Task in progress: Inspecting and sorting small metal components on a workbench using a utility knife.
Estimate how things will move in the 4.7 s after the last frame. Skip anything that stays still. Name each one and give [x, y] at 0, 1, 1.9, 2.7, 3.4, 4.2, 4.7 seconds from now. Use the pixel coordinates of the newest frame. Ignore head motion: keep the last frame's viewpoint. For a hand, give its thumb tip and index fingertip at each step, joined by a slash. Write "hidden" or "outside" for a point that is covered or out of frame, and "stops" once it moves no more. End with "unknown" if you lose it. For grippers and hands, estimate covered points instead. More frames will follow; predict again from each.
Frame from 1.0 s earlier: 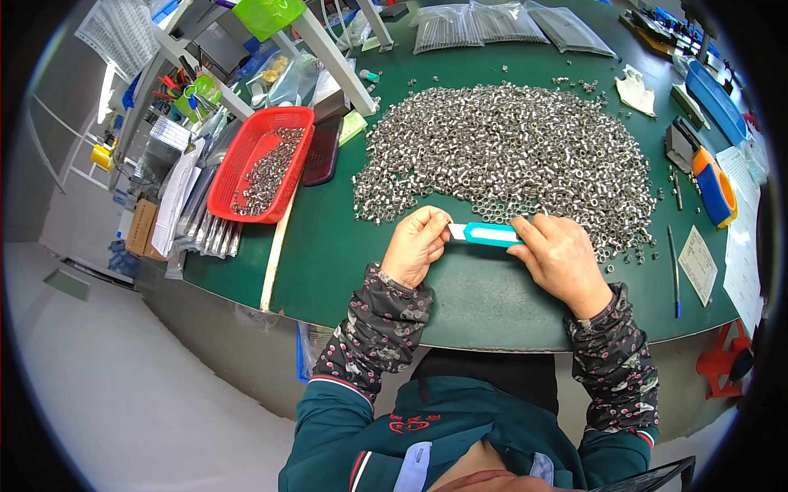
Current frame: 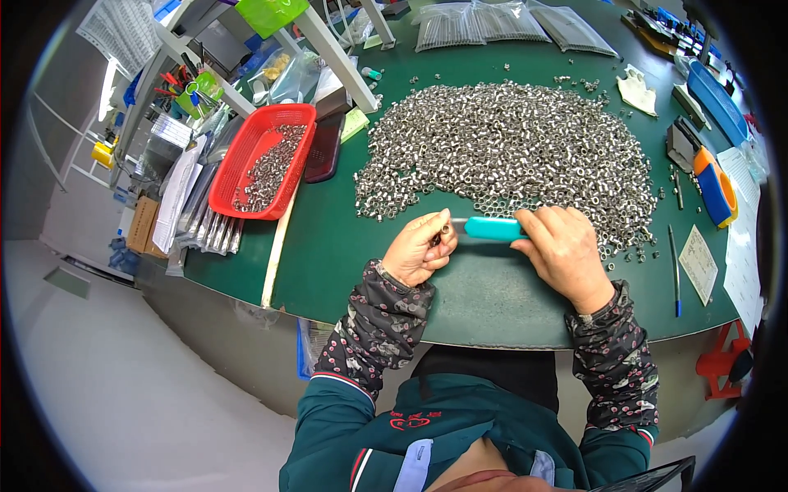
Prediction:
teal utility knife: [505, 229] [522, 235] [492, 234] [498, 221] [491, 241] [538, 176] [520, 201]
small metal ring: [448, 220] [448, 211] [440, 207] [438, 213] [440, 213] [442, 208] [456, 187]
left hand: [442, 210]/[444, 236] [437, 206]/[448, 210] [428, 206]/[441, 202] [429, 205]/[438, 213] [430, 205]/[440, 210] [430, 202]/[442, 207] [442, 181]/[456, 182]
right hand: [522, 246]/[525, 219] [539, 265]/[539, 223] [509, 259]/[505, 223] [513, 249]/[512, 213] [506, 263]/[502, 231] [545, 210]/[549, 177] [533, 223]/[536, 191]

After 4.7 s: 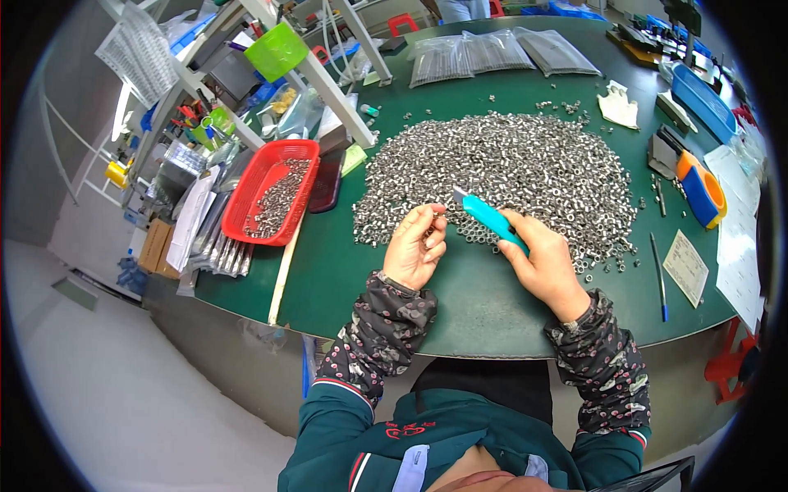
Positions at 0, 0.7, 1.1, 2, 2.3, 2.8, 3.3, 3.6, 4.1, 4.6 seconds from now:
teal utility knife: [495, 223] [481, 248] [482, 247] [489, 233] [509, 205] [507, 207] [488, 237] [481, 248] stops
small metal ring: [438, 214] [434, 226] [432, 230] [428, 234] hidden hidden hidden hidden hidden hidden
left hand: [426, 209]/[438, 210] [422, 215]/[433, 222] [423, 216]/[434, 229] [422, 219]/[429, 239] [432, 221]/[439, 231] [467, 244]/[456, 238] [425, 227]/[427, 223] [424, 225]/[432, 223] [428, 227]/[436, 226] [427, 227]/[436, 231]
right hand: [508, 242]/[508, 213] [497, 267]/[490, 238] [498, 265]/[492, 237] [504, 254]/[500, 223] [517, 229]/[521, 200] [516, 230]/[520, 199] [502, 255]/[500, 227] [495, 267]/[490, 240] stops

